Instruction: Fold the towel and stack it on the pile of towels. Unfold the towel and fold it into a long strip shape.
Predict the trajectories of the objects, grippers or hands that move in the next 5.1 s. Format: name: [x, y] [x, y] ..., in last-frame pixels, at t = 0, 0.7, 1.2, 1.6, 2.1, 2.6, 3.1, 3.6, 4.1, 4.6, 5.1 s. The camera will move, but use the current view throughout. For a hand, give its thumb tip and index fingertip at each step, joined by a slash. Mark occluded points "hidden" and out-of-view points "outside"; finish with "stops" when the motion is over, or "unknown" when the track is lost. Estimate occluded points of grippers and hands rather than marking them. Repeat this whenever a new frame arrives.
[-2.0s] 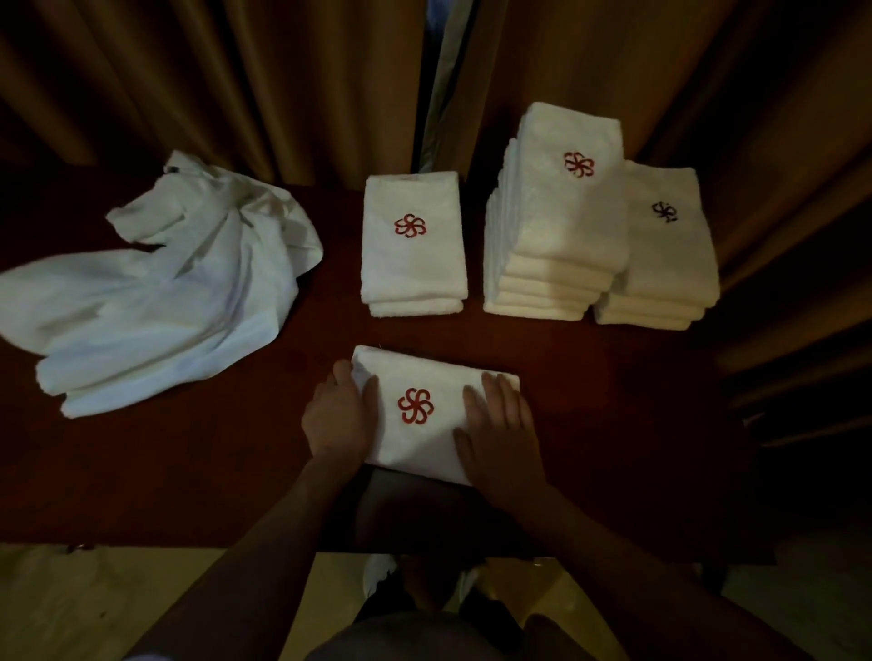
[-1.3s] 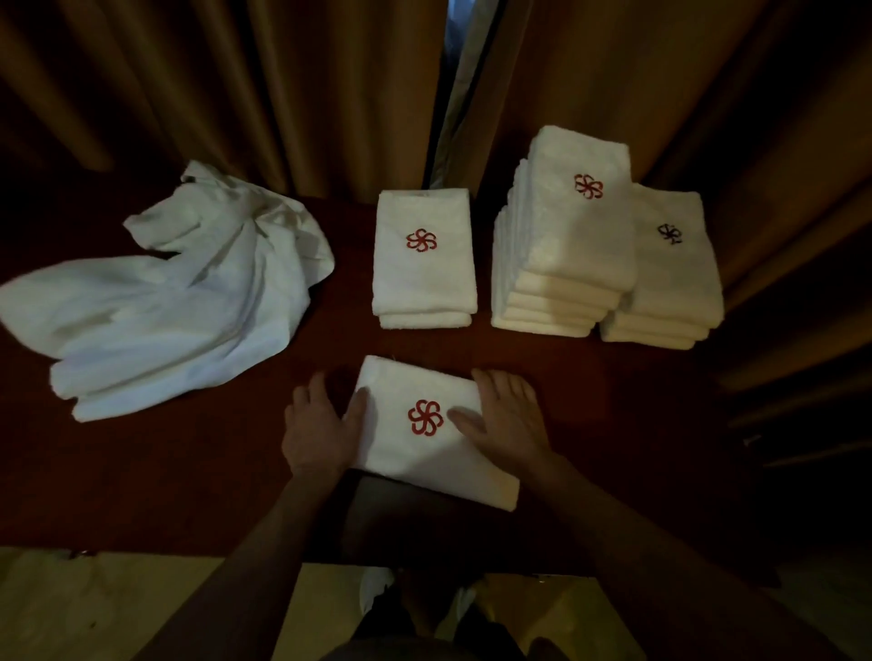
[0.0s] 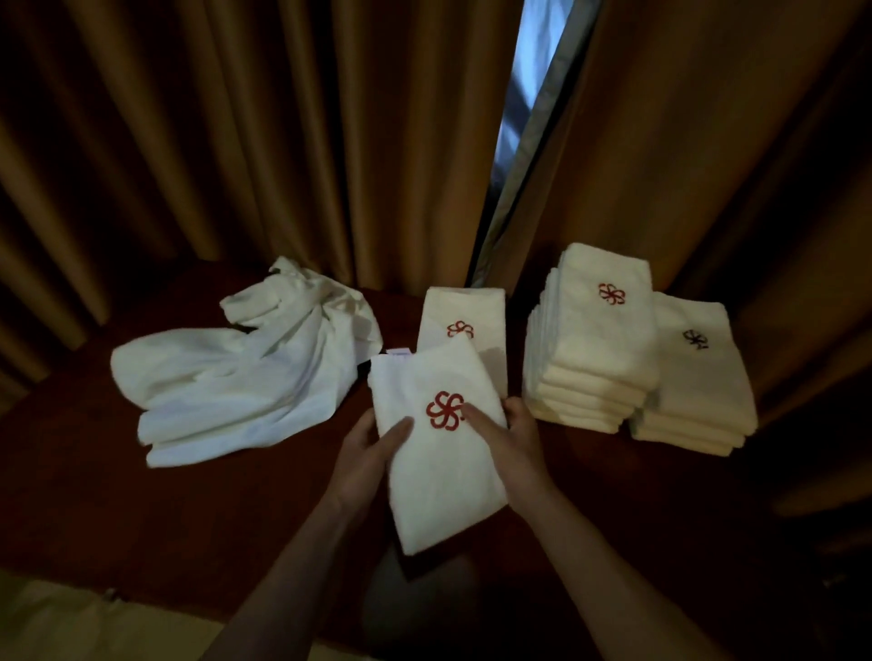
white towel with red flower logo: [439, 443] [464, 297] [461, 315] [461, 311] [466, 319] [462, 307] [451, 318] stops
white towel with red flower logo: [266, 382] [266, 382] [266, 382] [266, 382] [266, 382] [266, 382] [266, 382] [301, 386] [280, 351] [254, 318] [238, 292]
left hand: [413, 420]/[410, 400] [444, 289]/[423, 277] [438, 305]/[427, 296] [434, 305]/[430, 285] [448, 309]/[439, 310] [454, 278]/[432, 263] [395, 293]/[397, 301] [274, 332]/[267, 342] [257, 280]/[235, 278] [166, 213]/[184, 202] [102, 233]/[109, 235]
right hand: [461, 407]/[479, 403] [490, 293]/[505, 282] [488, 310]/[503, 305] [489, 311]/[506, 301] [492, 322]/[510, 309] [492, 292]/[514, 277] [430, 295]/[435, 294] [315, 330]/[292, 293] [240, 233]/[241, 225] [261, 256]/[268, 251] [206, 173]/[234, 171]

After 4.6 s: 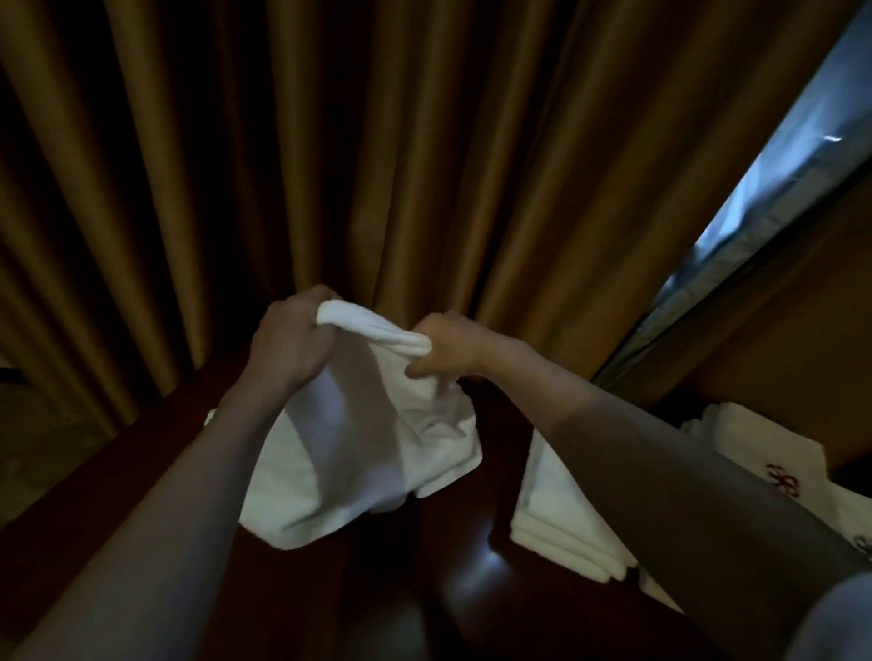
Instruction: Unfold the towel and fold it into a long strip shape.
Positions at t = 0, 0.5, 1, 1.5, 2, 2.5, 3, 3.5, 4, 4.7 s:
white towel with red flower logo: [368, 423] [399, 458] outside outside outside outside outside outside outside outside
left hand: [332, 321]/[344, 302] [294, 370]/[305, 380] [392, 558]/[399, 561] outside outside/[404, 620] outside outside outside/[373, 626] [431, 617]/[411, 637] [404, 511]/[404, 522]
right hand: [406, 371]/[412, 365] [451, 349]/[467, 337] outside/[734, 614] outside outside outside outside outside outside outside

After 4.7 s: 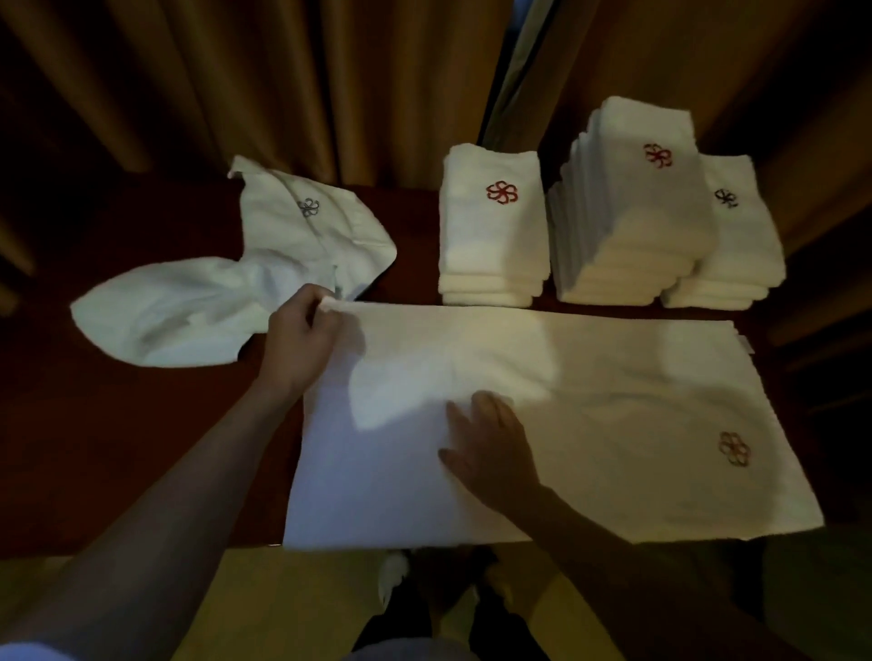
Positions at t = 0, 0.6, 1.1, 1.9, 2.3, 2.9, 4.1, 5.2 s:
white towel with red flower logo: [538, 425] [556, 457] [543, 458] [571, 458] [570, 462] [562, 462] [559, 463] [548, 452]
left hand: [330, 304]/[333, 313] [371, 448]/[350, 436] [651, 479]/[638, 439] [693, 467]/[674, 407] [665, 424]/[634, 410] [579, 406]/[559, 414] [356, 435]/[334, 430] [315, 380]/[307, 383]
right hand: [444, 452]/[458, 416] [569, 440]/[576, 427] [706, 381]/[715, 355] [777, 399]/[773, 392] [769, 453]/[758, 445] [789, 462]/[788, 459] [616, 471]/[614, 455] [602, 463]/[601, 443]

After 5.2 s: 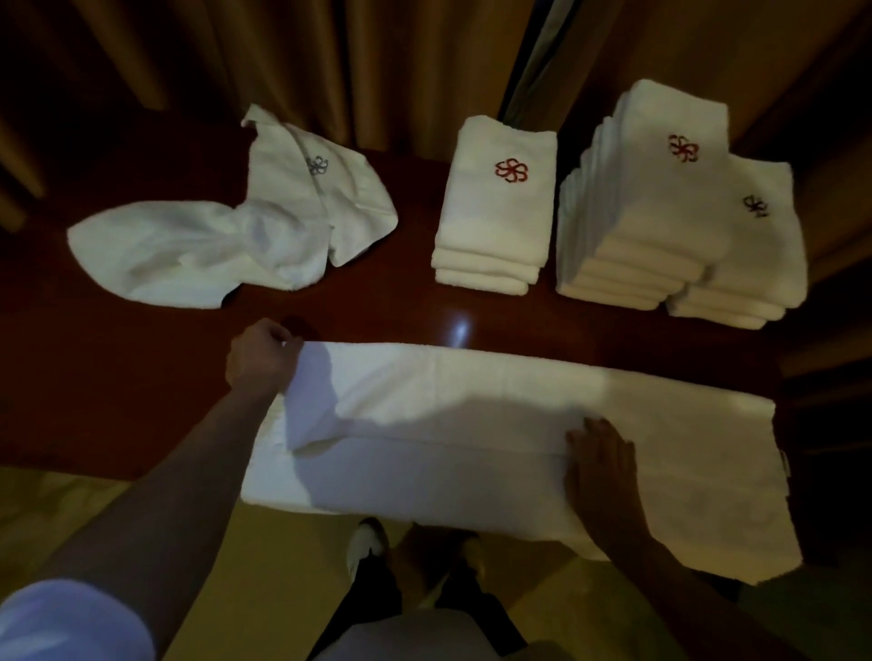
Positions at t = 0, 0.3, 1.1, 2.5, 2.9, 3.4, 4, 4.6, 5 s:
left hand: [296, 337]/[288, 339] [308, 295]/[292, 300] [302, 338]/[281, 307] [486, 434]/[462, 380] [509, 441]/[496, 421] [490, 446]/[502, 413] [499, 431]/[489, 422] [520, 426]/[494, 424] [612, 421]/[601, 377]
right hand: [573, 463]/[576, 443] [571, 417]/[576, 400] [592, 428]/[602, 420] [730, 468]/[734, 458] [731, 488]/[743, 465] [750, 487]/[761, 474] [747, 495]/[764, 476] [672, 397]/[682, 371] [677, 402]/[684, 375]

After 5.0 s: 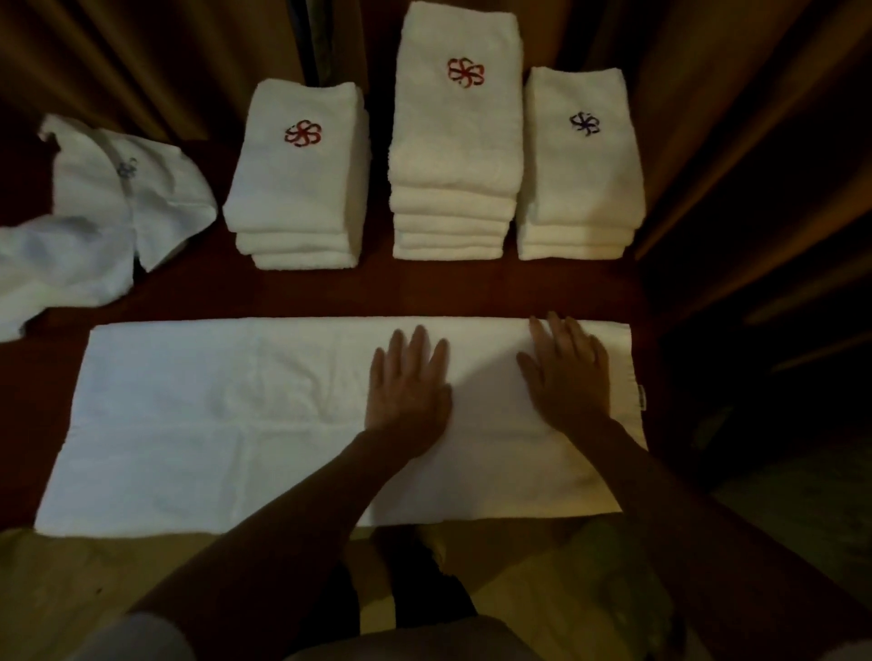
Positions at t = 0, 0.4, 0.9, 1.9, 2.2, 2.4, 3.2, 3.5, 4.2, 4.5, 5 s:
white towel with red flower logo: [352, 423] [352, 423] [338, 421] [345, 410] [345, 410] [345, 410] [296, 401] [300, 407] [322, 415] [329, 416] [357, 413]
left hand: [449, 384]/[439, 339] [452, 400]/[434, 350] [441, 398]/[421, 349] [440, 400]/[420, 352] [412, 375]/[398, 336] [321, 386]/[295, 344] [168, 394]/[173, 375] [151, 409]/[147, 388] [134, 431]/[126, 410] [133, 384]/[131, 385] [158, 328]/[152, 316]
right hand: [522, 352]/[537, 321] [536, 351]/[547, 317] [614, 330]/[620, 336] [541, 334]/[557, 312] [432, 366]/[441, 334] [444, 362]/[455, 331] [379, 378]/[387, 372] [380, 372]/[387, 367] [377, 384]/[386, 379] [374, 390]/[383, 386] [353, 317]/[359, 299]

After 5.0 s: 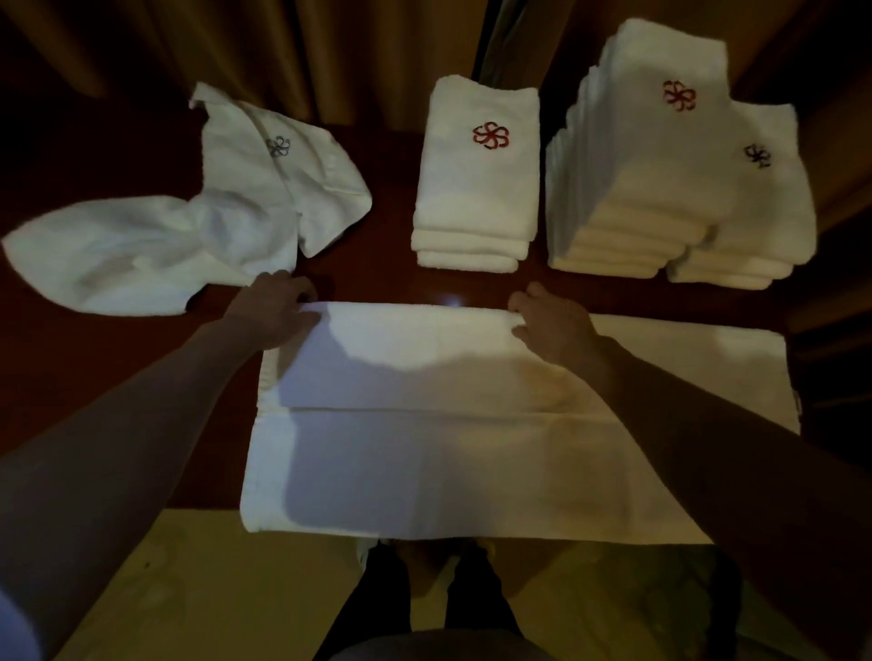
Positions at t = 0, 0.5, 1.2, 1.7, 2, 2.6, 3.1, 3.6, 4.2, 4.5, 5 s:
white towel with red flower logo: [525, 420] [527, 413] [557, 413] [569, 394] [549, 390] [550, 381] [541, 370] [537, 358] [524, 355] [525, 355] [530, 348]
left hand: [315, 315]/[306, 301] [396, 409]/[396, 360] [327, 457]/[338, 428] [320, 347]/[311, 324] [526, 416]/[517, 379] [583, 397]/[566, 363] [655, 366]/[637, 364] [633, 317]/[619, 316] [625, 307]/[606, 313] [629, 314]/[612, 315] [643, 305]/[607, 317]
right hand: [513, 323]/[516, 305] [497, 391]/[507, 364] [542, 460]/[535, 447] [541, 405]/[546, 420] [545, 405]/[546, 407] [690, 408]/[682, 392] [760, 421]/[760, 402] [782, 339]/[783, 338] [765, 330]/[770, 338] [764, 337]/[771, 351] [648, 326]/[652, 313]

